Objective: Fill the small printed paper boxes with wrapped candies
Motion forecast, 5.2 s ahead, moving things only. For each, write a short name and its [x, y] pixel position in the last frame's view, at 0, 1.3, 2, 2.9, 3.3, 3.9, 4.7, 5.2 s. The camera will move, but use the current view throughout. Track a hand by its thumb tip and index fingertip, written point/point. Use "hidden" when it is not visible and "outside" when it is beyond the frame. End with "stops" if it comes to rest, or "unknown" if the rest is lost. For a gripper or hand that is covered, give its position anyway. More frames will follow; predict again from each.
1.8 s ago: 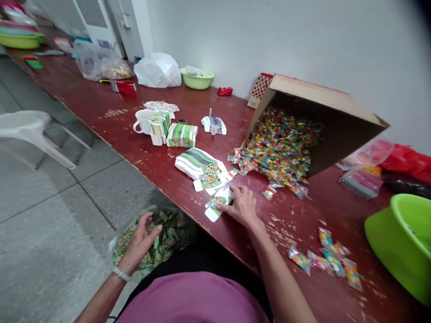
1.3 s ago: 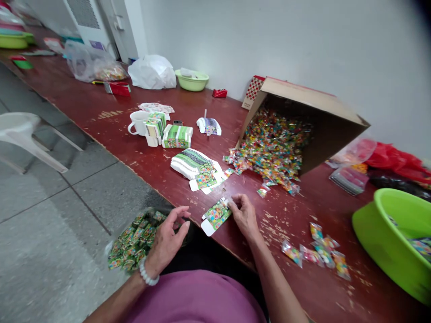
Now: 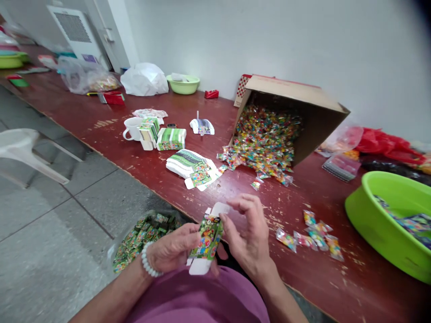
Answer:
small green printed paper box: [207, 239] [216, 222] [214, 237] [214, 238] [210, 239] [214, 236] [208, 236] [207, 230]
left hand: [202, 241]/[220, 250] [225, 227]/[222, 224] [217, 223]/[220, 218] [219, 225]/[221, 220] [215, 216]/[223, 212] [220, 215]/[226, 209] [215, 211]/[223, 209] [214, 217]/[215, 213]
right hand: [223, 216]/[225, 205] [227, 215]/[223, 222] [224, 220]/[219, 221] [225, 220]/[229, 210] [226, 220]/[224, 225] [224, 215]/[225, 222] [221, 223]/[215, 221] [240, 197]/[236, 189]

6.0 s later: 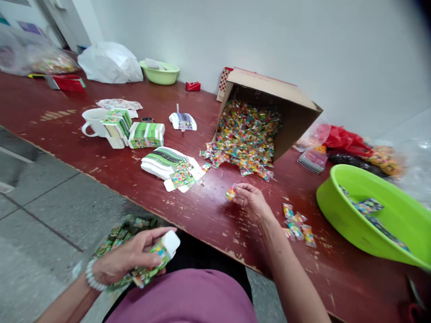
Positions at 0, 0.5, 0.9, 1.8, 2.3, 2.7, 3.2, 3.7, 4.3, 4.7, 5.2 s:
small green printed paper box: [155, 259] [183, 243] [185, 242] [185, 247] [180, 251] [178, 253] hidden hidden hidden hidden hidden
small green printed paper box: [181, 178] [181, 178] [181, 178] [181, 178] [181, 178] [181, 178] [181, 178] [178, 180] [187, 206] [190, 237] [195, 246]
clear packet of colorful candy: [231, 194] [204, 217] hidden hidden hidden hidden hidden hidden hidden hidden hidden
left hand: [163, 262]/[176, 240] [193, 239]/[197, 225] [188, 216]/[201, 227] [188, 219]/[200, 216] [188, 223]/[199, 223] [176, 221]/[190, 224] [119, 220]/[121, 211] [182, 185]/[177, 176] [184, 206]/[177, 206] [200, 238]/[204, 239] [199, 265]/[210, 261]
right hand: [235, 187]/[237, 188] [211, 208]/[213, 209] [209, 222]/[205, 221] [194, 232]/[194, 235] [188, 248]/[189, 238] [176, 260]/[177, 229] [183, 235]/[184, 219] [185, 231]/[181, 223] [203, 208]/[206, 198] [202, 215]/[201, 210] [208, 222]/[206, 213]

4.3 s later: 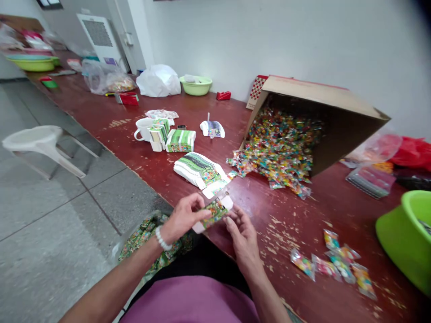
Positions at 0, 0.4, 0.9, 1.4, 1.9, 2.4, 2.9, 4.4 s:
small green printed paper box: [213, 212] [215, 244] [221, 255] [227, 256] [226, 262] [224, 251] [232, 240] [225, 254]
left hand: [211, 211]/[204, 210] [226, 248]/[230, 250] [226, 276]/[235, 276] [231, 284]/[244, 278] [240, 294]/[238, 289] [240, 273]/[232, 273] [237, 242]/[230, 221] [238, 229]/[241, 228]
right hand: [230, 217]/[232, 207] [229, 224]/[228, 218] [236, 233]/[233, 223] [240, 244]/[248, 223] [241, 260]/[248, 269] [235, 259]/[242, 248] [244, 234]/[242, 230] [233, 236]/[237, 241]

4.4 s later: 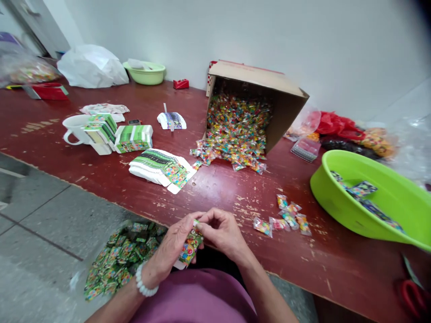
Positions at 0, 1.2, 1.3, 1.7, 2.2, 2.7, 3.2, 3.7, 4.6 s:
small green printed paper box: [191, 245] [190, 239] [187, 240] [179, 247] [150, 270] [130, 258] [152, 249] [170, 236] [173, 243]
clear packet of colorful candy: hidden hidden hidden [236, 167] [232, 174] [226, 175] [224, 174] [204, 192] hidden
right hand: [195, 226]/[201, 229] [198, 223]/[198, 226] [196, 226]/[195, 231] [231, 171]/[233, 163] [233, 178]/[232, 178] [226, 176]/[227, 171] [224, 175]/[227, 171] [210, 186]/[214, 189] [191, 229]/[190, 226]

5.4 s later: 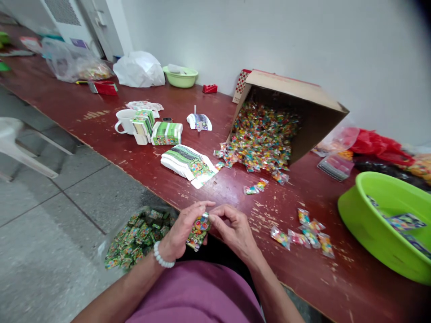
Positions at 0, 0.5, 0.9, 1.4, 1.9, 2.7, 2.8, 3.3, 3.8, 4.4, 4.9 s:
small green printed paper box: [199, 231] [198, 231] [201, 229] [172, 230] [174, 228] [172, 227] [172, 228] [165, 227] [158, 224] hidden hidden
small green printed paper box: [201, 171] [201, 171] [201, 171] [201, 171] [201, 171] [201, 171] [201, 171] [201, 171] [201, 171] [204, 194] [211, 210]
left hand: [206, 206]/[214, 204] [205, 205]/[215, 206] [204, 205]/[211, 207] [177, 211]/[180, 211] [178, 208]/[190, 212] [175, 211]/[186, 208] [176, 212]/[186, 210] [168, 214]/[170, 211] [163, 234]/[164, 211] [154, 218]/[151, 209] [194, 198]/[198, 191]
right hand: [211, 218]/[208, 220] [208, 218]/[207, 221] [199, 241]/[203, 210] [176, 248]/[175, 210] [175, 244]/[176, 208] [175, 242]/[179, 206] [175, 242]/[178, 208] [167, 244]/[170, 208] [161, 244]/[166, 206] [190, 225]/[197, 201] [208, 228]/[204, 227]

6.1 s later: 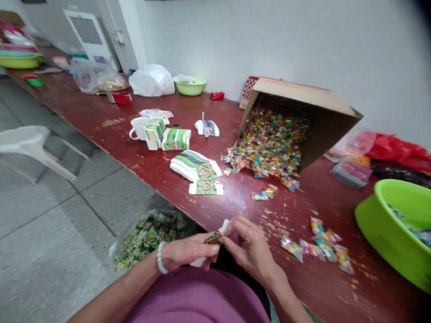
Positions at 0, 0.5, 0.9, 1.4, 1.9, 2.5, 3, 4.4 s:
small green printed paper box: [212, 240] [206, 251] [210, 238] [217, 222] [217, 227] [214, 238] [209, 241] [208, 240]
left hand: [222, 250]/[215, 260] [220, 270]/[218, 261] [217, 264]/[223, 242] [228, 235]/[225, 233] [222, 225]/[216, 208] [218, 226]/[218, 225] [212, 214]/[225, 219] [216, 228]/[217, 223]
right hand: [224, 235]/[227, 243] [218, 244]/[219, 249] [219, 251]/[217, 240] [229, 218]/[228, 228] [226, 219]/[226, 212] [223, 223]/[224, 215] unknown

